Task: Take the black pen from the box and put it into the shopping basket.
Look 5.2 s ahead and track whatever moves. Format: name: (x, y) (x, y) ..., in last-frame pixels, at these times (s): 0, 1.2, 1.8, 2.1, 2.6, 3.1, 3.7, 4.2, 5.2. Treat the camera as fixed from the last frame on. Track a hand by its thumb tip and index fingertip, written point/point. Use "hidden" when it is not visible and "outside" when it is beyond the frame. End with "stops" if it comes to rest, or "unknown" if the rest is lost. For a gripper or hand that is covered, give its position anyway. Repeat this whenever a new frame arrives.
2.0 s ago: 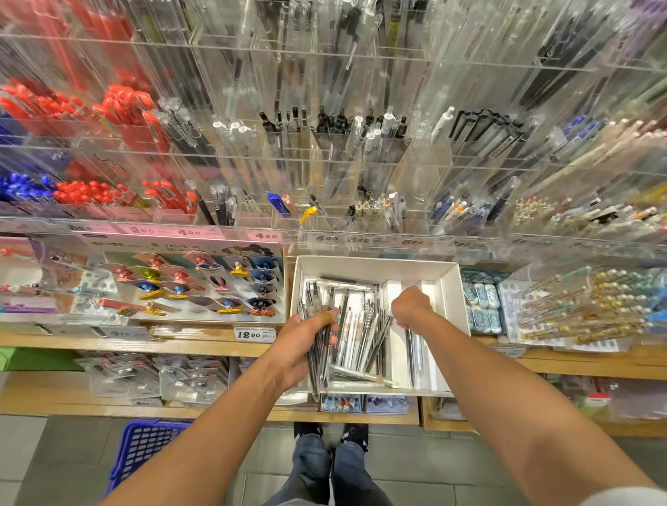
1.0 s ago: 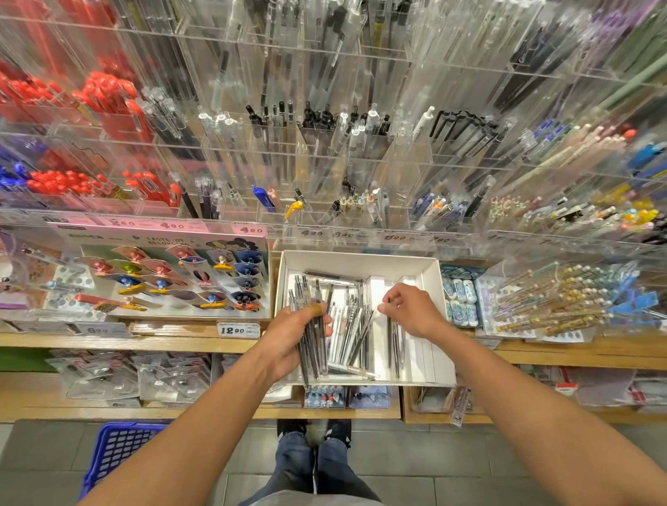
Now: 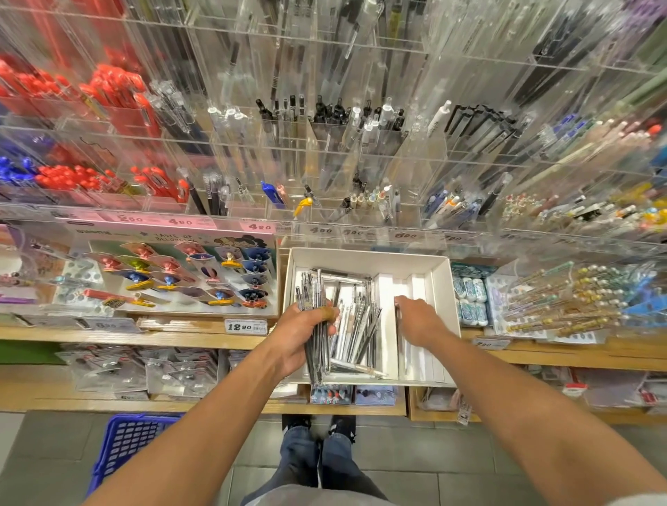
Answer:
bunch of black pens: (314, 328) (320, 335) (314, 331) (310, 332) (312, 334) (313, 333) (298, 330) (297, 328) (280, 334)
left hand: (341, 316)/(331, 309) (351, 316)/(353, 318) (342, 321)/(334, 311) (333, 321)/(331, 309) (343, 325)/(328, 310) (339, 326)/(337, 324) (320, 321)/(321, 318) (324, 311)/(319, 310) (304, 328)/(301, 315)
right hand: (410, 318)/(399, 312) (334, 286)/(338, 282) (363, 291)/(366, 286) (374, 317)/(380, 308) (355, 288)/(357, 286) (368, 296)/(366, 293) (363, 308)/(366, 313) (316, 277)/(318, 279) (333, 296)/(335, 302)

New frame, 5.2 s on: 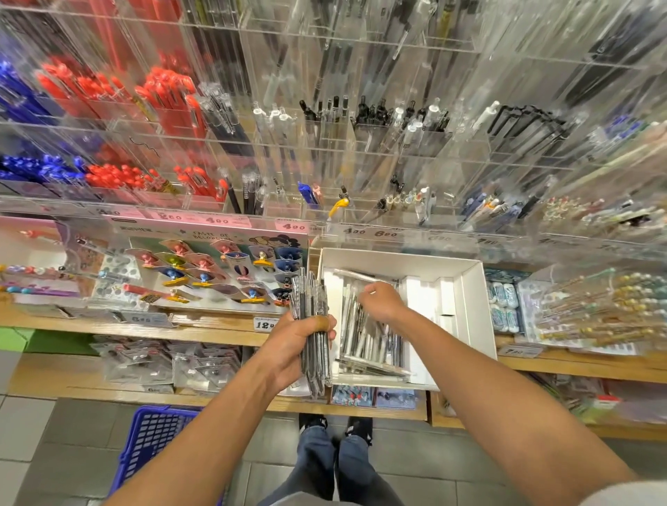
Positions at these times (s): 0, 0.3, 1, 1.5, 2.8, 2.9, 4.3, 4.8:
bunch of black pens: (312, 334) (318, 333) (335, 328) (308, 317) (310, 326) stops
small bunch of black pens: hidden hidden hidden hidden (392, 306) (389, 308) (399, 303) (405, 293)
left hand: (336, 328)/(332, 316) (342, 324)/(337, 316) (358, 316)/(353, 309) (329, 303)/(320, 296) (330, 313)/(323, 306) stops
right hand: (361, 297)/(362, 303) (383, 293)/(372, 296) (362, 291)/(353, 285) (353, 365)/(353, 360) (381, 324)/(366, 315) (376, 325)/(363, 311) (401, 311)/(398, 310) (396, 294)/(405, 292)

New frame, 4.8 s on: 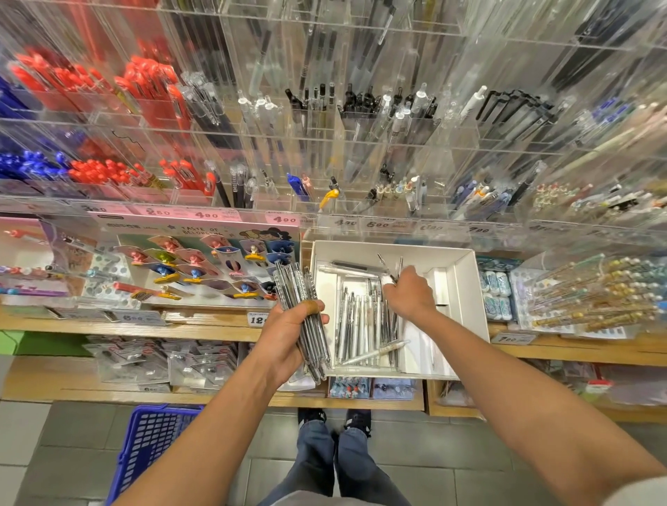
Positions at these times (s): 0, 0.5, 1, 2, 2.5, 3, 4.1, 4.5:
bunch of black pens: (304, 319) (303, 319) (305, 319) (261, 365) outside outside (191, 443) (176, 460)
small bunch of black pens: (399, 284) (417, 308) (397, 302) (371, 323) (173, 502) outside (204, 427) (188, 440)
left hand: (324, 307)/(316, 302) (324, 306)/(317, 302) (325, 306)/(317, 303) (283, 351)/(277, 335) outside outside (194, 447)/(188, 451) (179, 473)/(176, 467)
right hand: (389, 285)/(398, 283) (395, 291)/(396, 294) (395, 306)/(399, 301) (341, 303)/(338, 308) outside outside (199, 431)/(190, 420) (179, 434)/(185, 430)

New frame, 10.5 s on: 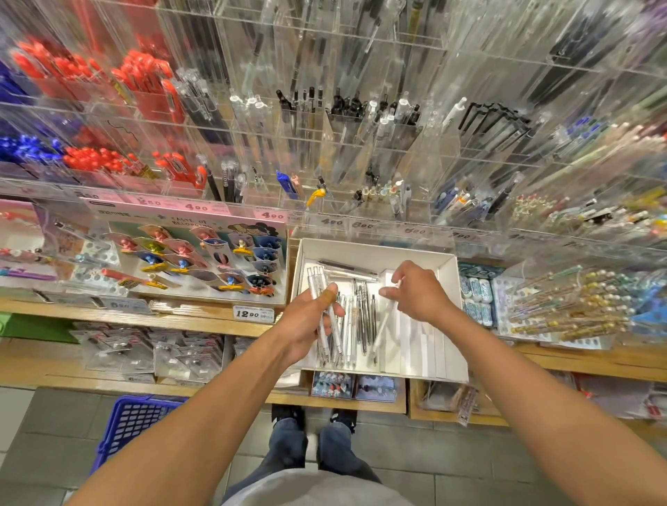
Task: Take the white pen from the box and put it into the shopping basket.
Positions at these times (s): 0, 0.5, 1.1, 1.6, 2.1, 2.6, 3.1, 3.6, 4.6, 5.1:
bunch of white pens: (324, 315) (322, 307) (315, 312) (318, 311) (314, 310) (312, 311) (315, 306) (288, 299) (285, 310) (302, 311)
left hand: (335, 283)/(337, 292) (340, 280)/(350, 285) (332, 294)/(325, 290) (347, 294)/(337, 299) (340, 297)/(335, 298) (335, 296)/(333, 297) (340, 284)/(327, 290) (308, 287)/(308, 285) (301, 296)/(302, 294) (321, 278)/(316, 290)
right hand: (381, 289)/(395, 283) (327, 263)/(338, 263) (354, 304)/(356, 302) (344, 270)/(340, 272) (345, 327)/(346, 329) (348, 315)/(353, 323) (316, 304)/(320, 281) (339, 309)/(346, 308) (342, 318)/(348, 332) (317, 293)/(323, 299)

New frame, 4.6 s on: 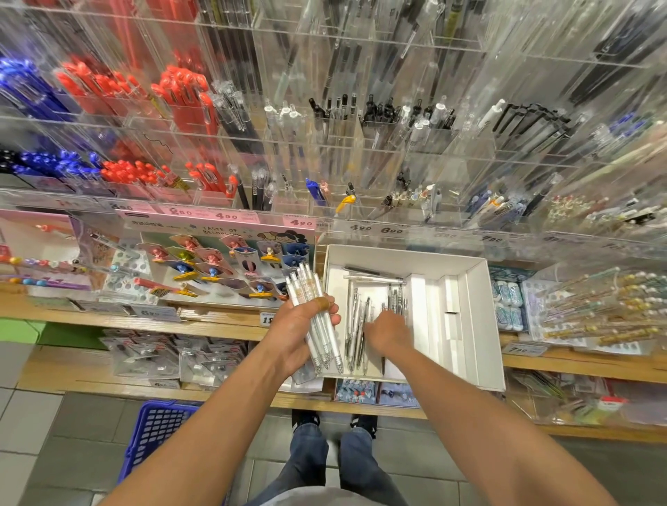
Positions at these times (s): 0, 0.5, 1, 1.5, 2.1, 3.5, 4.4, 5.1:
bunch of white pens: (316, 317) (333, 318) (317, 314) (310, 317) (309, 323) outside outside outside
small bunch of white pens: hidden hidden hidden hidden (386, 282) (252, 411) outside (185, 499)
left hand: (331, 303)/(332, 301) (352, 285)/(345, 296) (340, 293)/(338, 293) (332, 296)/(332, 296) (328, 302)/(329, 300) (179, 483)/(189, 473) outside outside
right hand: (368, 323)/(376, 338) (348, 299)/(354, 306) (368, 302)/(371, 299) (368, 312)/(372, 327) (381, 288)/(383, 275) (225, 409)/(217, 406) outside (189, 499)/(184, 497)

